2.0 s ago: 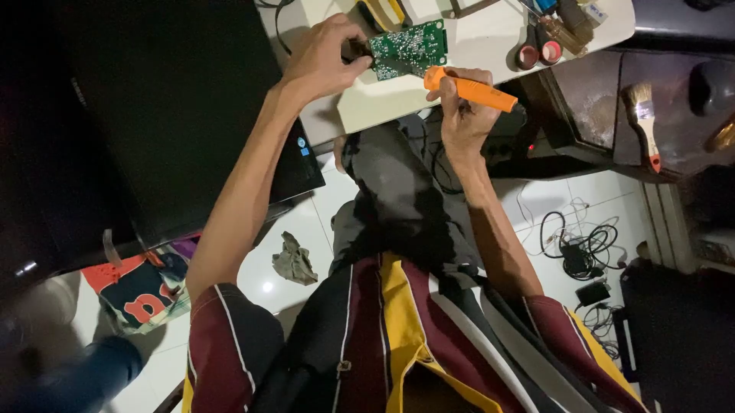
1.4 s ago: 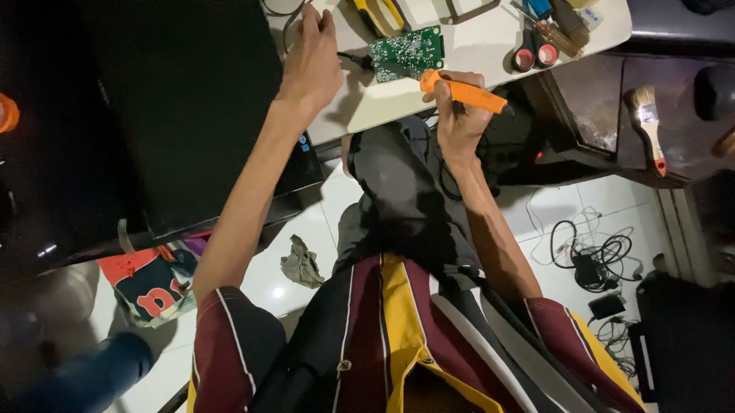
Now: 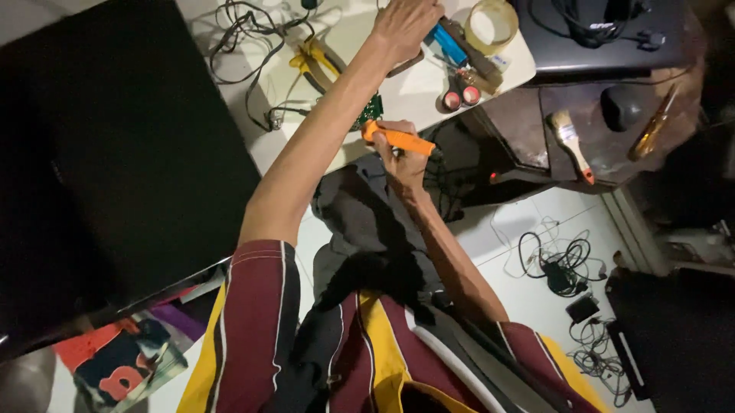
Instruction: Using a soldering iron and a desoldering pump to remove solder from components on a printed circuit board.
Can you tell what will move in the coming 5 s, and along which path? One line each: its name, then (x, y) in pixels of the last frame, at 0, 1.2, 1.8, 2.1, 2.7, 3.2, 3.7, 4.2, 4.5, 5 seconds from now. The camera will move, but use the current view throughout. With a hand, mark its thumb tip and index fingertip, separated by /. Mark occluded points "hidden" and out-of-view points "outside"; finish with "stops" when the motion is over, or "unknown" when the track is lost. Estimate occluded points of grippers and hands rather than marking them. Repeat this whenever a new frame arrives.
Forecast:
orange soldering iron: (393, 138) (383, 130) (386, 113) (387, 110) (403, 96) (403, 92) stops
blue desoldering pump: (442, 39) hidden (316, 182) (322, 180) (348, 240) (350, 251) (250, 192) (191, 179) (208, 139) (246, 112)
right hand: (376, 136)/(381, 127) (369, 127)/(374, 120) (373, 112)/(374, 108) (375, 109)/(374, 105) (396, 90)/(388, 94) (396, 86)/(387, 89) (406, 84)/(399, 90) stops

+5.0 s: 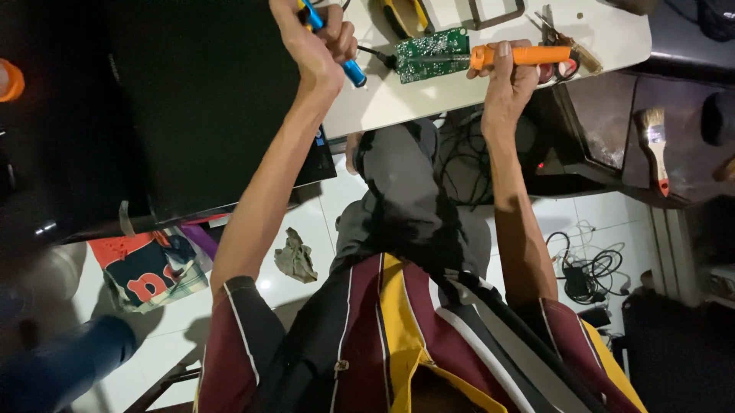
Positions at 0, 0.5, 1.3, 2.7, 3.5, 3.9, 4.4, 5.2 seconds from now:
orange soldering iron: (505, 56) (506, 45) (501, 44) (494, 56) stops
blue desoldering pump: (328, 40) (360, 29) (358, 29) (362, 7) (366, 15) stops
left hand: (278, 2)/(318, 44) outside/(365, 13) (346, 3)/(354, 17) outside (354, 2)/outside (352, 6)/outside (353, 6)/outside (354, 8)/outside
right hand: (504, 47)/(491, 51) (505, 35)/(492, 43) (497, 37)/(490, 42) (490, 45)/(482, 54) (485, 47)/(475, 53) stops

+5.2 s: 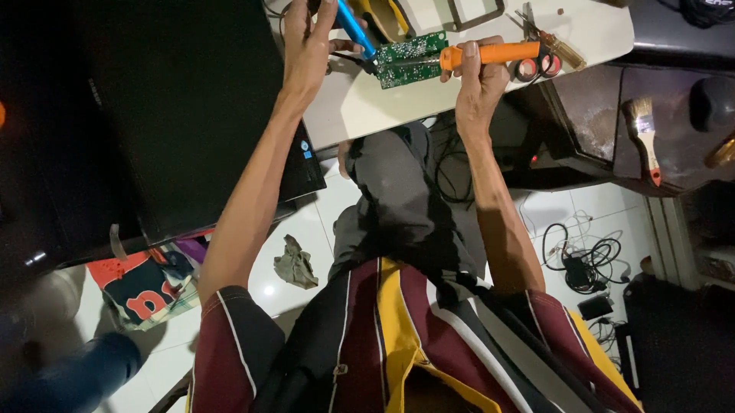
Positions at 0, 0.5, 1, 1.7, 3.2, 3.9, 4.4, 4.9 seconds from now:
orange soldering iron: (475, 55) (476, 55) (476, 60) (473, 60) (472, 62) (460, 97) (452, 116) (448, 128)
blue desoldering pump: (349, 21) (349, 22) (349, 22) (350, 23) (350, 23) (327, 38) (344, 11) (346, 12)
left hand: (333, 10)/outside (335, 8)/outside (335, 10)/outside (337, 8)/outside (335, 12)/outside (316, 3)/(344, 15) (338, 17)/(348, 40) (346, 17)/(354, 43)
right hand: (469, 47)/(462, 50) (468, 47)/(460, 52) (466, 51)/(461, 56) (466, 51)/(462, 57) (465, 53)/(464, 56) (445, 89)/(448, 80) (437, 110)/(443, 101) (432, 123)/(442, 114)

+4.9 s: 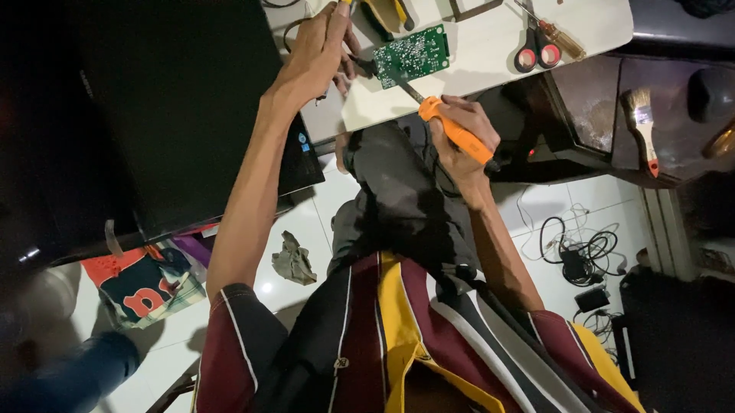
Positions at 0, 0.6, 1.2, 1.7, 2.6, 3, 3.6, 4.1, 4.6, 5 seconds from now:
orange soldering iron: (448, 124) (438, 135) (438, 135) (436, 135) (439, 134) (465, 135) (472, 133) (478, 132) (473, 131) (471, 130)
blue desoldering pump: (345, 6) (351, 25) (357, 22) (359, 25) (360, 23) (321, 25) (308, 35) (301, 24) (305, 36) (308, 38)
left hand: (345, 11)/(354, 37) outside (332, 3)/outside (339, 6)/(352, 7) (346, 14)/outside outside/(319, 12) outside/(284, 39) outside/(284, 20) outside/(281, 20) outside/(286, 22)
right hand: (433, 119)/(442, 110) (423, 130)/(434, 119) (423, 130)/(433, 119) (421, 131)/(431, 119) (423, 129)/(433, 118) (451, 129)/(462, 122) (460, 126)/(469, 116) (464, 126)/(474, 116) (460, 125)/(470, 116) (457, 124)/(467, 114)

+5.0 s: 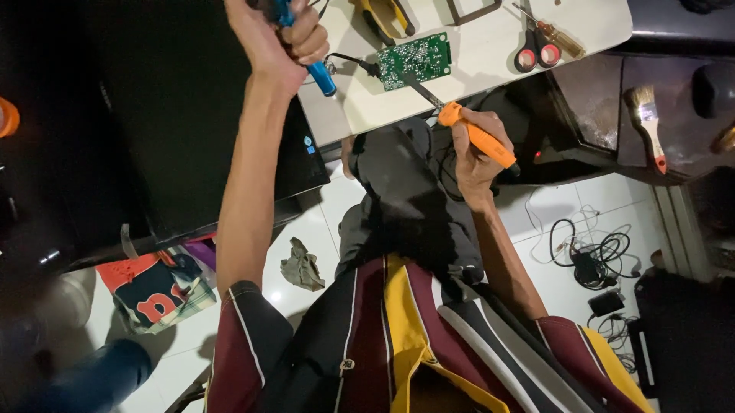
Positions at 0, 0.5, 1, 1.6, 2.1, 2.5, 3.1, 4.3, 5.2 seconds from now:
orange soldering iron: (469, 130) (464, 126) (449, 131) (442, 133) (441, 134) (440, 134) (440, 133) (440, 135) (448, 138)
blue desoldering pump: (304, 46) (327, 47) (350, 42) (352, 34) (356, 36) (356, 36) (356, 37) (357, 39) (331, 41)
left hand: outside/(283, 31) outside/(316, 38) outside/(359, 14) (328, 8)/(348, 18) (337, 10)/(351, 21) (336, 10)/(350, 24) (338, 10)/(355, 19) (342, 10)/(356, 20) outside/(315, 21)
right hand: (455, 124)/(464, 114) (450, 123)/(460, 113) (431, 127)/(443, 116) (425, 128)/(438, 117) (424, 127)/(437, 117) (425, 128)/(435, 116) (423, 127)/(434, 117) (423, 127)/(435, 118) (434, 132)/(445, 124)

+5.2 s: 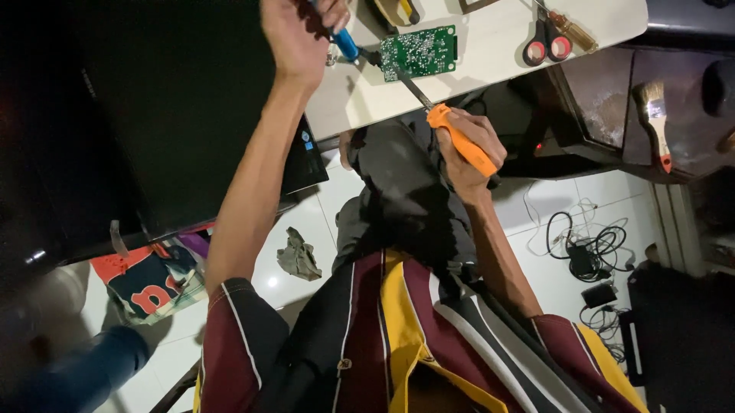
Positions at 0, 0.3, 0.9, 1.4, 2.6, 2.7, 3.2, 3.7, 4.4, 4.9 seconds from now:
orange soldering iron: (454, 134) (469, 131) (458, 129) (453, 130) (411, 76) (409, 75) (405, 74) (400, 80) (396, 76) (398, 68)
blue desoldering pump: (336, 30) (312, 39) (331, 41) (342, 36) (340, 25) (340, 24) (335, 24) (324, 19) (316, 18) (333, 24)
left hand: outside/(320, 9) outside/(285, 25) outside/(318, 35) outside/(343, 14) outside outside outside outside outside outside
right hand: (439, 128)/(451, 121) (453, 125)/(466, 118) (443, 124)/(455, 115) (437, 122)/(449, 115) (372, 79)/(392, 81) (373, 74)/(389, 76) (370, 72)/(387, 72) (369, 78)/(381, 78) (360, 85)/(380, 72) (364, 70)/(378, 64)

